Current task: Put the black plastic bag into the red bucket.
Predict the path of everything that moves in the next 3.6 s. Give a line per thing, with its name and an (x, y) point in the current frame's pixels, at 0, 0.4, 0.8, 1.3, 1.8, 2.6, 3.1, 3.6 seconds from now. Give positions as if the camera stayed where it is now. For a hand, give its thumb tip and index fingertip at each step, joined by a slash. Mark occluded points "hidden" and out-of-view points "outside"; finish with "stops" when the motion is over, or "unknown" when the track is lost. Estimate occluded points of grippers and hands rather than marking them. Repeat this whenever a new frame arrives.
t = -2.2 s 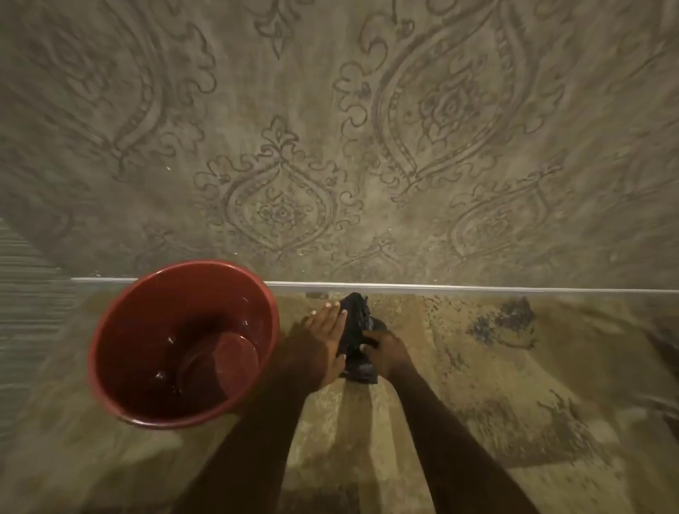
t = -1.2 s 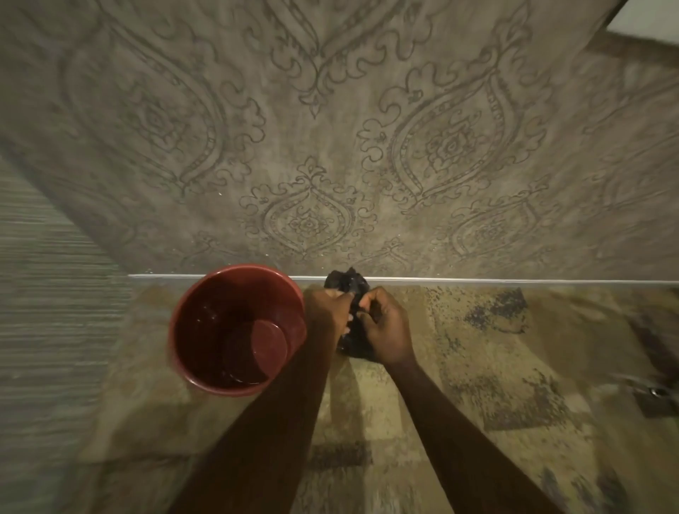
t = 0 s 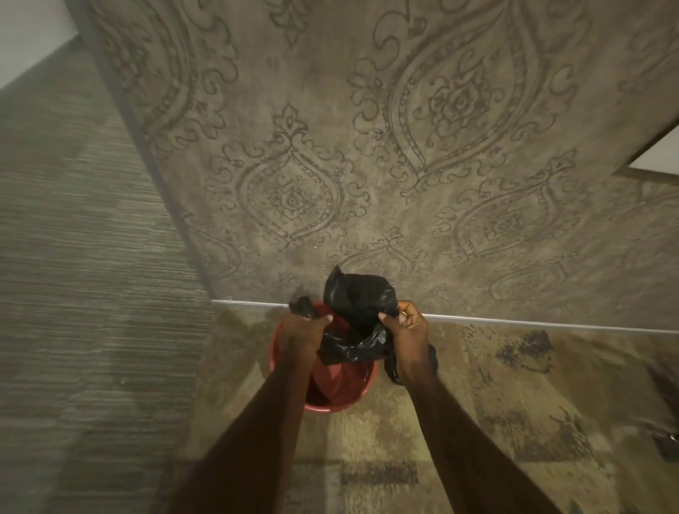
black plastic bag: (353, 316) (353, 329) (354, 312) (339, 312) (350, 331) (374, 328) (347, 350) (328, 346)
left hand: (332, 314)/(319, 319) (347, 281)/(344, 306) (345, 296)/(338, 296) (336, 334)/(319, 332) (280, 331)/(272, 316) (338, 271)/(334, 284) (258, 332)/(262, 337) (245, 298)/(254, 299)
right hand: (378, 318)/(383, 309) (370, 327)/(364, 323) (377, 290)/(369, 289) (373, 284)/(369, 284) (406, 297)/(405, 284) (355, 325)/(356, 332) unknown

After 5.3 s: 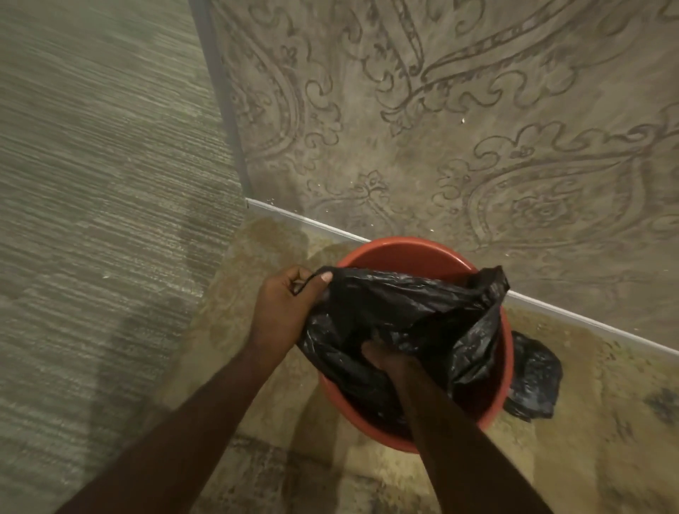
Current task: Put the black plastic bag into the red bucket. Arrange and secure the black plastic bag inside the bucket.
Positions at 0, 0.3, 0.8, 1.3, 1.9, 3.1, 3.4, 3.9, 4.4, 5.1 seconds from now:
black plastic bag: (403, 334) (391, 332) (384, 322) (393, 321) (401, 323) (382, 316) (392, 330) (390, 340) (398, 349) (392, 338)
left hand: (324, 272)/(318, 287) (308, 257)/(317, 280) (319, 242)/(320, 269) (323, 273)/(324, 285) (308, 301)/(311, 311) (410, 411)/(405, 363) (393, 478)/(412, 447) (384, 486)/(403, 468) outside/(398, 473) (368, 456)/(375, 441)
right hand: (344, 358)/(352, 357) (397, 296)/(389, 289) (425, 243)/(419, 238) (437, 232)/(452, 252) (497, 330)/(504, 305) (496, 331)/(485, 328) (507, 345)/(495, 340) (510, 359)/(504, 346) (515, 370)/(497, 373) (493, 362)/(477, 361)

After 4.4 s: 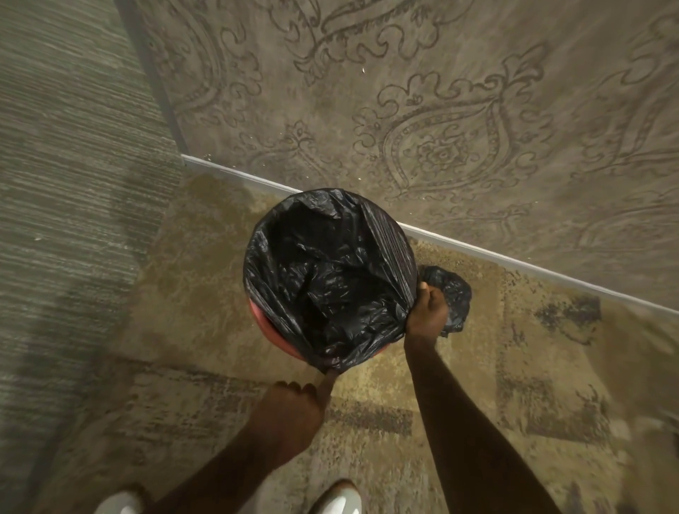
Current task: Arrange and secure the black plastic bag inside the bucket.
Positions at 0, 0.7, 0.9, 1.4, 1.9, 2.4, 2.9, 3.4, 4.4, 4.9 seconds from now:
black plastic bag: (330, 278) (325, 269) (323, 269) (325, 269) (324, 270) (325, 265) (324, 271) (328, 267) (325, 272) (324, 274)
left hand: (306, 414)/(330, 370) (304, 359)/(310, 347) (303, 357)/(308, 345) (271, 293)/(252, 304) (244, 311)/(254, 324) (287, 284)/(299, 267) (301, 356)/(288, 326) (265, 236)/(253, 212) (257, 240)/(260, 237) (256, 240)/(257, 235)
right hand: (424, 287)/(412, 292) (409, 283)/(397, 285) (426, 286)/(415, 283) (408, 257)/(405, 261) (411, 259)/(400, 263) (331, 292)/(326, 268) (318, 269)/(318, 254) (408, 263)/(418, 245) (377, 204)/(377, 217) (388, 210)/(385, 223)

